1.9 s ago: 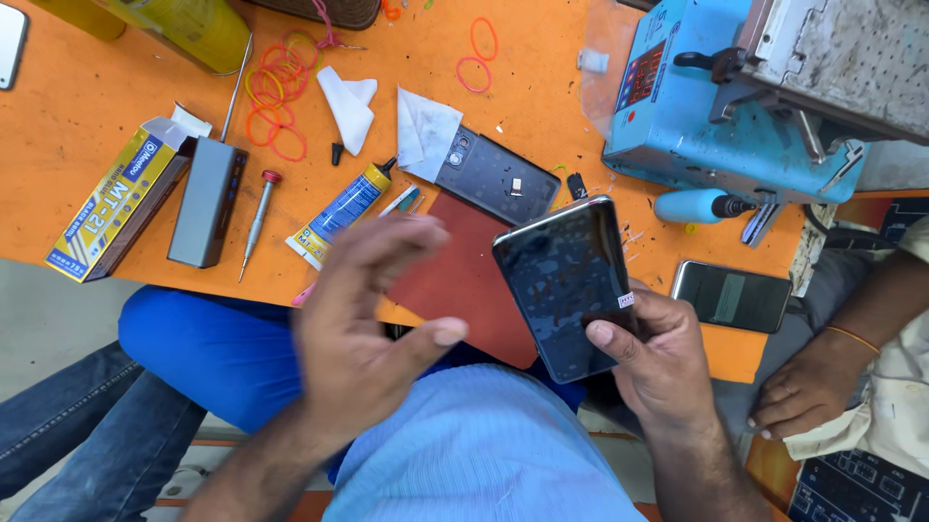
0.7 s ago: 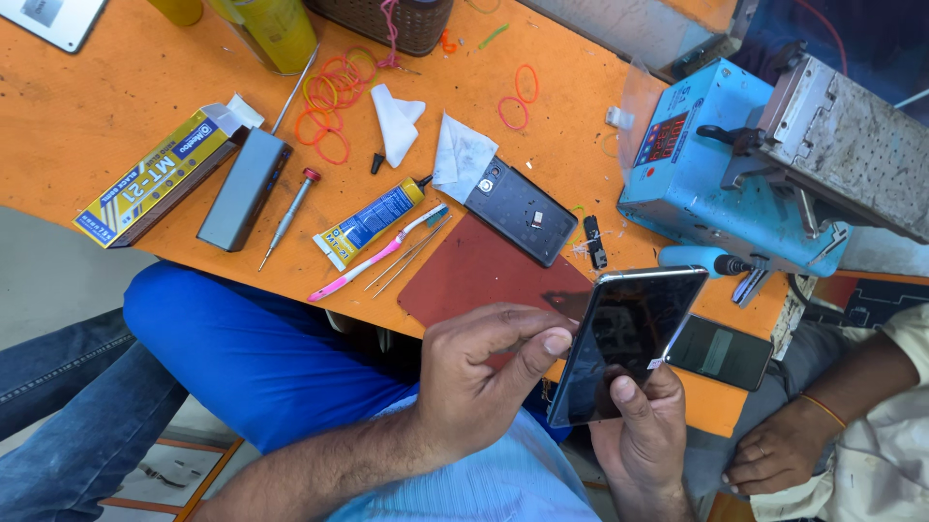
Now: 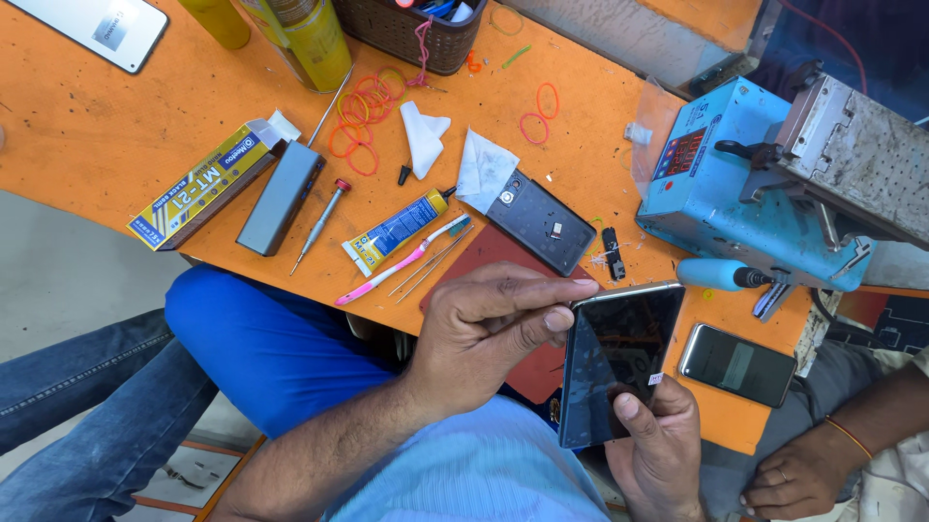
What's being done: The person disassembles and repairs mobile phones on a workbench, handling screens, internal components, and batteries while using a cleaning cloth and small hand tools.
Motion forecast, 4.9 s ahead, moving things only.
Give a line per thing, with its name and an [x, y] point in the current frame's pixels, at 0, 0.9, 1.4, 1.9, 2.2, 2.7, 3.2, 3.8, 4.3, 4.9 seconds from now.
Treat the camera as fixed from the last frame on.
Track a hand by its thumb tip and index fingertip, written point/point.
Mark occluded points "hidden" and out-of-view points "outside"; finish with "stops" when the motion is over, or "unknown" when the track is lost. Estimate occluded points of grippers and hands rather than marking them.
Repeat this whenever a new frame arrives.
opened smartphone without back cover: [618, 362] [617, 344] [615, 344] [609, 354] [614, 377] [619, 387] [618, 388] [623, 381] [571, 419] [406, 303]
left hand: [563, 322]/[580, 288] [570, 391]/[549, 368] [585, 380]/[570, 347] [580, 378]/[570, 364] [584, 404]/[571, 389] [584, 416]/[571, 393] [586, 418]/[574, 397] [550, 379]/[561, 371] [551, 403]/[553, 409] [350, 325]/[377, 322]
right hand: [625, 401]/[623, 380] [613, 385]/[613, 369] [610, 389]/[609, 373] [688, 405]/[657, 355] [692, 344]/[731, 313] [660, 376]/[683, 398] [681, 353]/[758, 349] [744, 345]/[626, 336] [598, 360]/[562, 366] [508, 427]/[510, 340]

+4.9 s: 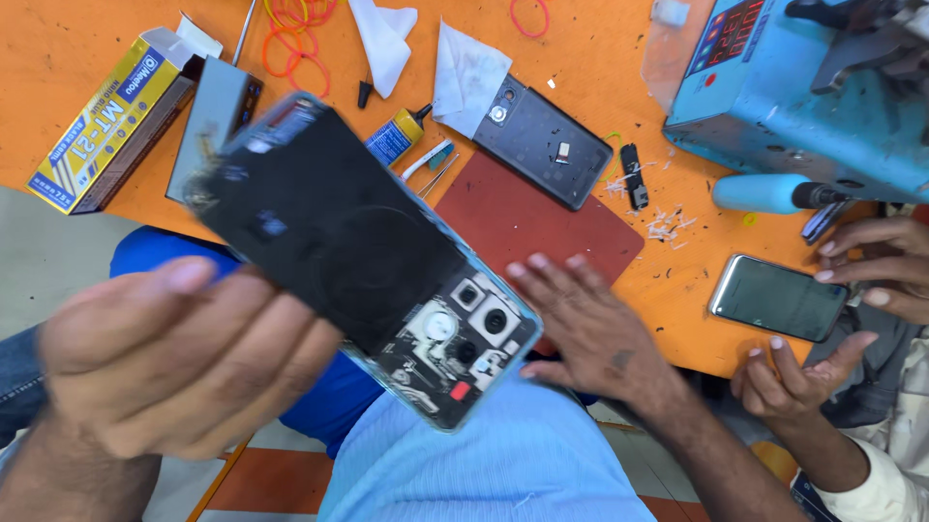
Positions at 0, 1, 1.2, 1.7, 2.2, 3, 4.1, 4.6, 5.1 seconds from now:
opened smartphone without back cover: [363, 261] [227, 332] [242, 330] [384, 324] [549, 300] [547, 279] [535, 278] stops
left hand: [287, 297]/[326, 289] [218, 359]/[254, 354] [238, 360]/[273, 357] [347, 345]/[373, 347] [517, 294]/[525, 296] [505, 312]/[526, 283] [505, 243]/[500, 187] [519, 249]/[509, 198] [481, 255]/[479, 216]
right hand: [516, 374]/[517, 280] [440, 370]/[493, 263] [426, 358]/[482, 246] [604, 343]/[657, 283] [657, 312]/[671, 283] [573, 264]/[595, 198] [539, 282]/[538, 255] [529, 284]/[532, 249] [527, 275]/[531, 240]

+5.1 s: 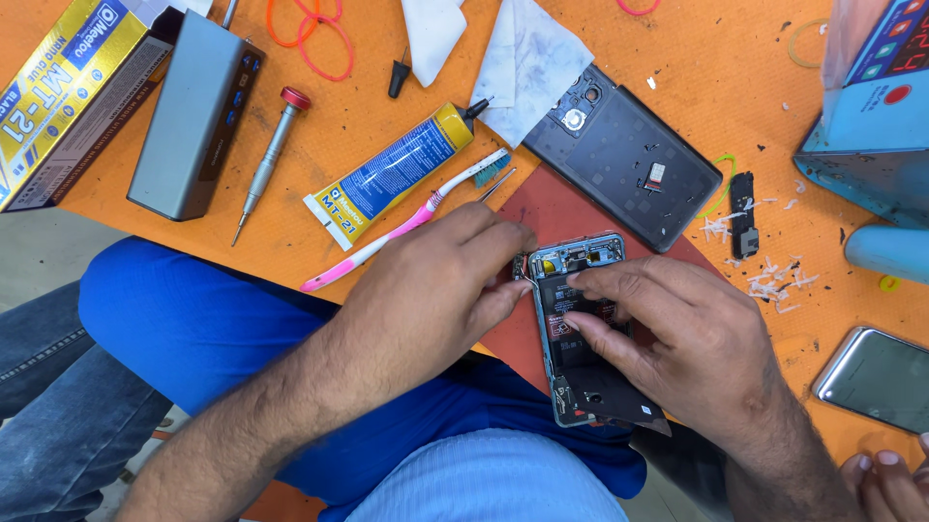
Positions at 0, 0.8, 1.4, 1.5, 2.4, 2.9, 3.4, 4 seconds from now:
opened smartphone without back cover: [588, 329] [592, 327] [588, 321] [588, 321] [582, 332] [585, 345] [591, 395] [592, 428]
left hand: [520, 299]/[522, 250] [509, 316]/[539, 267] [523, 356]/[493, 322] [517, 395]/[486, 365] [549, 430]/[521, 381] [585, 382]/[571, 347] [579, 429]/[583, 410] [558, 468]/[550, 433]
right hand: [573, 325]/[585, 284] [576, 329]/[577, 300] [659, 309]/[672, 283] [686, 322]/[697, 295] [632, 365]/[641, 318] [630, 365]/[641, 316] [713, 367]/[632, 326] [645, 421]/[561, 358]

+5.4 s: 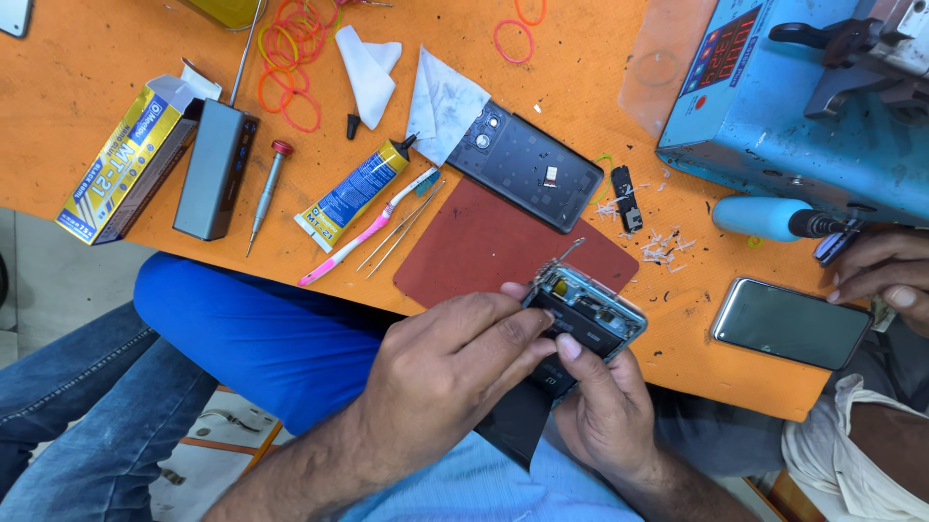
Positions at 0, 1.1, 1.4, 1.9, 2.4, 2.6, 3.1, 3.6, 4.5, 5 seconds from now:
opened smartphone without back cover: [559, 348] [572, 354] [570, 361] [572, 370] [587, 371] [590, 371] [582, 371] [582, 369] [565, 357] [537, 312]
left hand: [550, 349]/[543, 317] [554, 334]/[559, 297] [551, 335]/[556, 301] [543, 350]/[559, 312] [554, 353]/[571, 314] [544, 358]/[559, 318] [542, 371]/[554, 323] [548, 372]/[554, 326] [498, 330]/[530, 276] [460, 309]/[467, 269]
right hand: [571, 341]/[537, 312] [570, 362]/[553, 331] [568, 368]/[552, 332] [560, 375]/[558, 306] [576, 376]/[562, 327] [583, 382]/[568, 335] [576, 379]/[564, 336] [579, 376]/[567, 342] [570, 346]/[533, 324] [533, 303]/[519, 292]

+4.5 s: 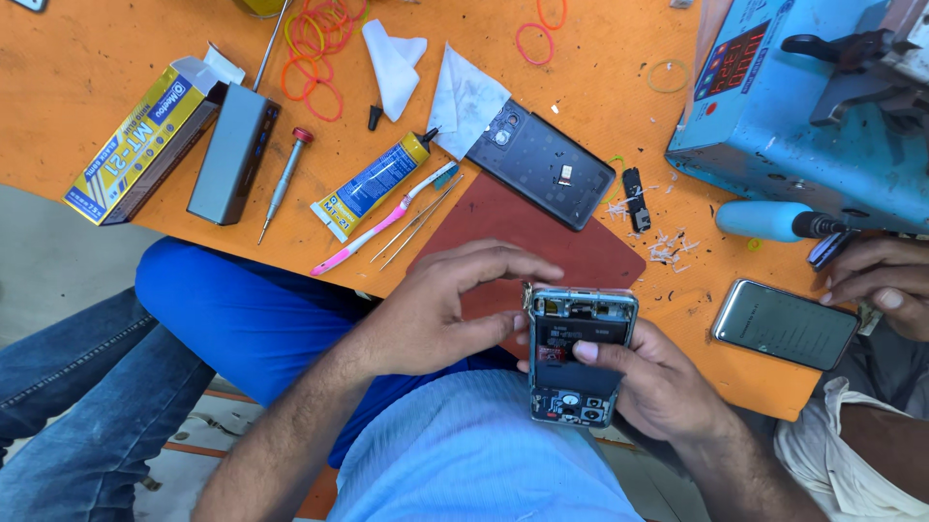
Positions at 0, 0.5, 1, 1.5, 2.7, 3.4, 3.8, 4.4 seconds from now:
opened smartphone without back cover: [578, 357] [549, 312] [541, 307] [543, 300] stops
left hand: [520, 327]/[553, 274] [476, 307]/[483, 268] [471, 290]/[474, 268] [474, 282]/[474, 269] [459, 283]/[466, 267] [475, 280]/[473, 252] [485, 266]/[480, 248] [478, 288]/[480, 266]
right hand: [584, 346]/[545, 324] [544, 304]/[529, 294] [528, 302]/[524, 284] [542, 299]/[558, 257] [522, 293]/[515, 262] [519, 295]/[513, 269] [519, 298]/[508, 270] [529, 306]/[513, 279]

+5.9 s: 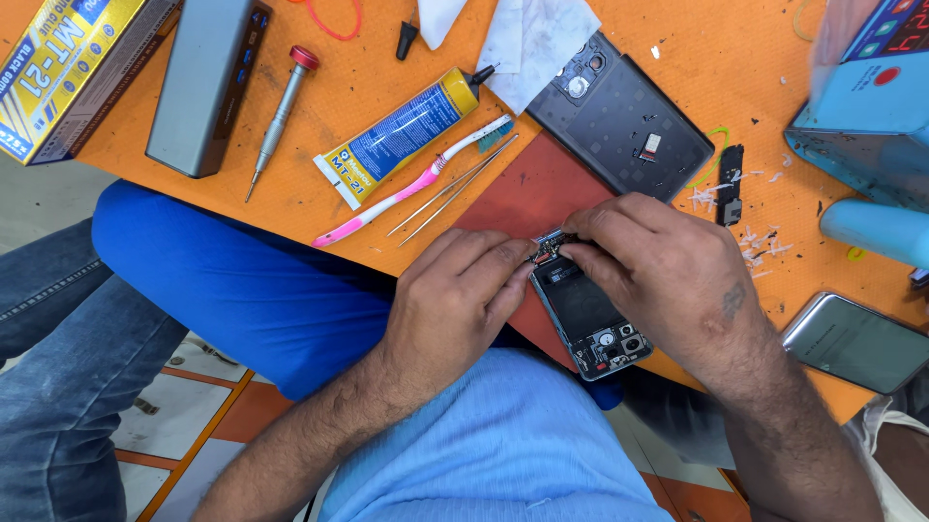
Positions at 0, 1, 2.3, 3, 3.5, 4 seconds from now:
right hand: [567, 255]/[575, 227] [582, 277]/[565, 250] [557, 267]/[567, 251] stops

